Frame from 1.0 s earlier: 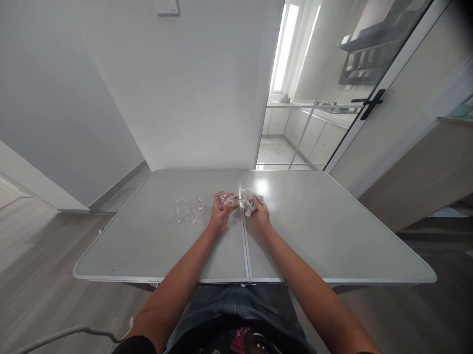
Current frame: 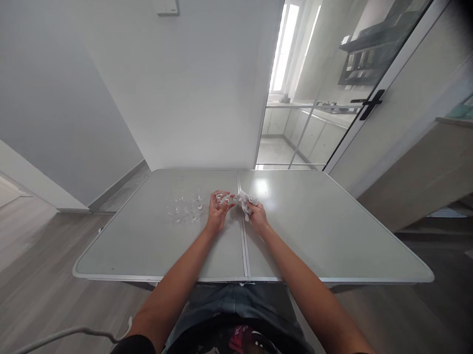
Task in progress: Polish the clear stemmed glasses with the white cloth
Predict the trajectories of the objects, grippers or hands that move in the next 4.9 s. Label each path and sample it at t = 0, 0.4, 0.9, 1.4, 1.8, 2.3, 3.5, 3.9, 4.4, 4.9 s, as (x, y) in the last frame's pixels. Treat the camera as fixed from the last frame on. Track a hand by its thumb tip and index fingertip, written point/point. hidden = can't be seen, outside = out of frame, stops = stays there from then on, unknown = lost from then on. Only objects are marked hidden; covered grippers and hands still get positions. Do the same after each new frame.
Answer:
white cloth: (246, 205) (245, 204) (244, 204) (244, 205) (245, 198) (240, 207) (258, 204) (247, 219) (242, 217) (257, 209)
clear stemmed glass: (227, 200) (227, 200) (225, 199) (225, 199) (226, 199) (229, 202) (226, 202) (225, 203) (235, 208) (261, 194)
left hand: (227, 202)/(222, 194) (227, 203)/(222, 194) (227, 202)/(221, 194) (226, 202)/(222, 194) (229, 204)/(225, 195) (231, 206)/(228, 195) (222, 204)/(223, 192) (227, 205)/(222, 193) (239, 218)/(238, 199) (242, 212)/(239, 214)
right hand: (247, 200)/(246, 200) (247, 201)/(245, 198) (246, 203)/(245, 202) (249, 203)/(247, 203) (242, 211)/(236, 198) (241, 212)/(234, 206) (254, 199)/(255, 200) (245, 216)/(240, 215) (239, 213)/(234, 210) (257, 200)/(257, 201)

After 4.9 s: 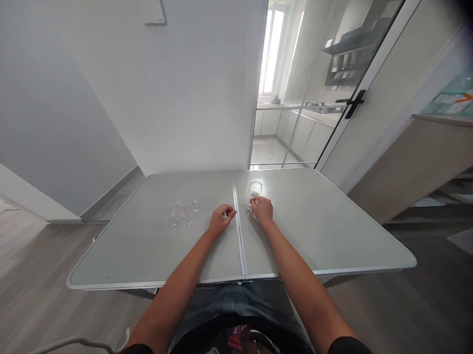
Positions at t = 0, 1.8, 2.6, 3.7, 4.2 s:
white cloth: (252, 208) (224, 214) (239, 210) (237, 216) (236, 224)
clear stemmed glass: (188, 214) (209, 199) (219, 204) stops
left hand: (237, 213)/(234, 215) (230, 204)/(231, 209) (218, 202)/(221, 194) (224, 207)/(225, 196) (222, 206)/(225, 199)
right hand: (252, 200)/(252, 201) (214, 204)/(218, 206) (241, 209)/(241, 197) (240, 202)/(242, 198) (232, 213)/(231, 199)

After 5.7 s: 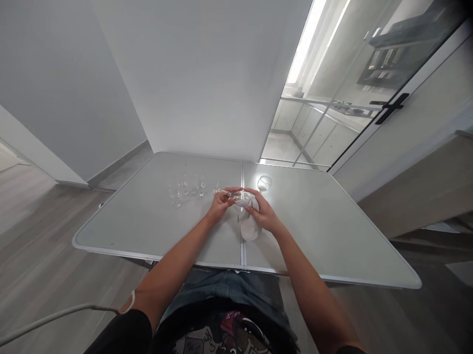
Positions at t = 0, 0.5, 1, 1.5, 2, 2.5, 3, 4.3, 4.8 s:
white cloth: (248, 220) (249, 207) (250, 219) (254, 205) (249, 204) (247, 204) (249, 206) (270, 206) (267, 204)
clear stemmed glass: (235, 198) (237, 198) (237, 197) (237, 198) (238, 198) (237, 197) (238, 198) (253, 206) (256, 207)
left hand: (235, 200)/(239, 191) (238, 201)/(239, 194) (237, 202)/(238, 192) (238, 201)/(239, 192) (239, 201)/(242, 193) (238, 200)/(241, 193) (239, 203)/(242, 194) (236, 208)/(249, 211) (249, 218)/(248, 221)
right hand: (247, 207)/(244, 191) (248, 210)/(253, 188) (255, 204)/(257, 199) (267, 197)/(269, 204) (254, 204)/(257, 200) (248, 213)/(245, 199) (258, 205)/(255, 194) (265, 213)/(265, 204) (264, 213)/(264, 202)

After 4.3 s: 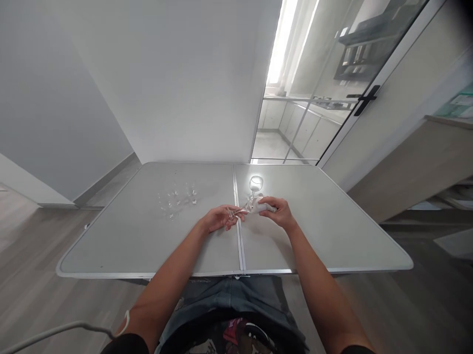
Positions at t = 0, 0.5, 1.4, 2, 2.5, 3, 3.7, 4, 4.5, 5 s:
white cloth: (263, 206) (260, 204) (243, 203) (239, 203) (240, 201) (242, 202) (243, 205) (244, 206) (248, 198) (246, 191)
clear stemmed glass: (247, 207) (249, 208) (241, 205) (238, 207) (236, 206) (234, 203) (237, 206) (237, 207) (241, 203) (238, 195)
left hand: (229, 212)/(244, 213) (244, 220)/(243, 224) (236, 212)/(240, 215) (232, 215)/(236, 216) (234, 211)/(228, 217) (234, 211)/(233, 215) (235, 213)/(232, 220) (235, 213)/(227, 220) (235, 211)/(238, 215) (232, 205)/(234, 211)
right hand: (259, 213)/(259, 204) (258, 214)/(257, 203) (250, 197)/(238, 198) (242, 200)/(234, 205) (236, 207)/(225, 200) (237, 198)/(236, 194) (236, 205)/(238, 202) (245, 212)/(236, 213) (244, 186)/(243, 194) (250, 184)/(242, 190)

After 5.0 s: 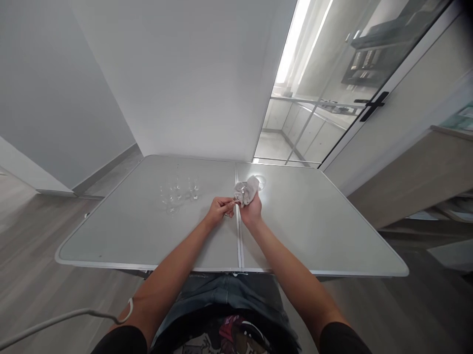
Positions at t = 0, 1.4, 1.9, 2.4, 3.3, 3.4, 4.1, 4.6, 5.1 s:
white cloth: (249, 190) (239, 181) (226, 195) (233, 204) (231, 199) (231, 197) (228, 196) (231, 205) (230, 204)
clear stemmed glass: (241, 194) (233, 187) (225, 189) (227, 190) (223, 192) stops
left hand: (235, 204)/(236, 209) (230, 196)/(232, 201) (227, 197)/(228, 203) (228, 197)/(226, 201) (219, 190)/(221, 182) (219, 190)/(219, 181) (216, 189)/(218, 181) (219, 191)/(225, 184) (220, 192)/(222, 184)
right hand: (254, 184)/(245, 189) (240, 177)/(227, 186) (225, 191)/(225, 192) (232, 189)/(230, 196) (224, 204)/(226, 203) stops

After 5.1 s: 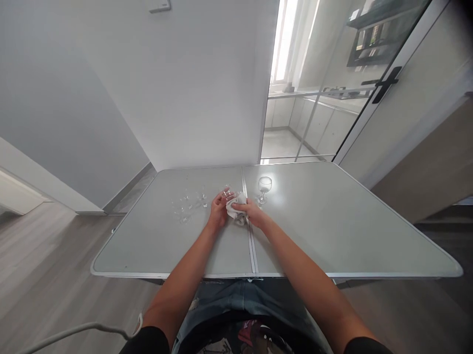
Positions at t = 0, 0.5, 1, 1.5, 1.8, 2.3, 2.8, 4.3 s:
white cloth: (237, 208) (240, 202) (241, 196) (243, 198) (242, 192) (241, 203) (236, 203) (237, 202)
clear stemmed glass: (228, 197) (231, 197) (221, 197) (217, 196) (216, 196) (217, 196) (217, 195) (224, 194)
left hand: (226, 198)/(228, 189) (227, 198)/(228, 189) (211, 195)/(218, 187) (206, 193)/(216, 186) (207, 193)/(217, 186) (206, 193)/(215, 186) (208, 194)/(213, 185) (223, 197)/(222, 186)
right hand: (232, 206)/(233, 207) (234, 204)/(237, 205) (245, 189)/(237, 194) (250, 189)/(246, 185) (246, 197)/(247, 181) (249, 192)/(245, 197) (239, 204)/(238, 202) (234, 201)/(238, 199)

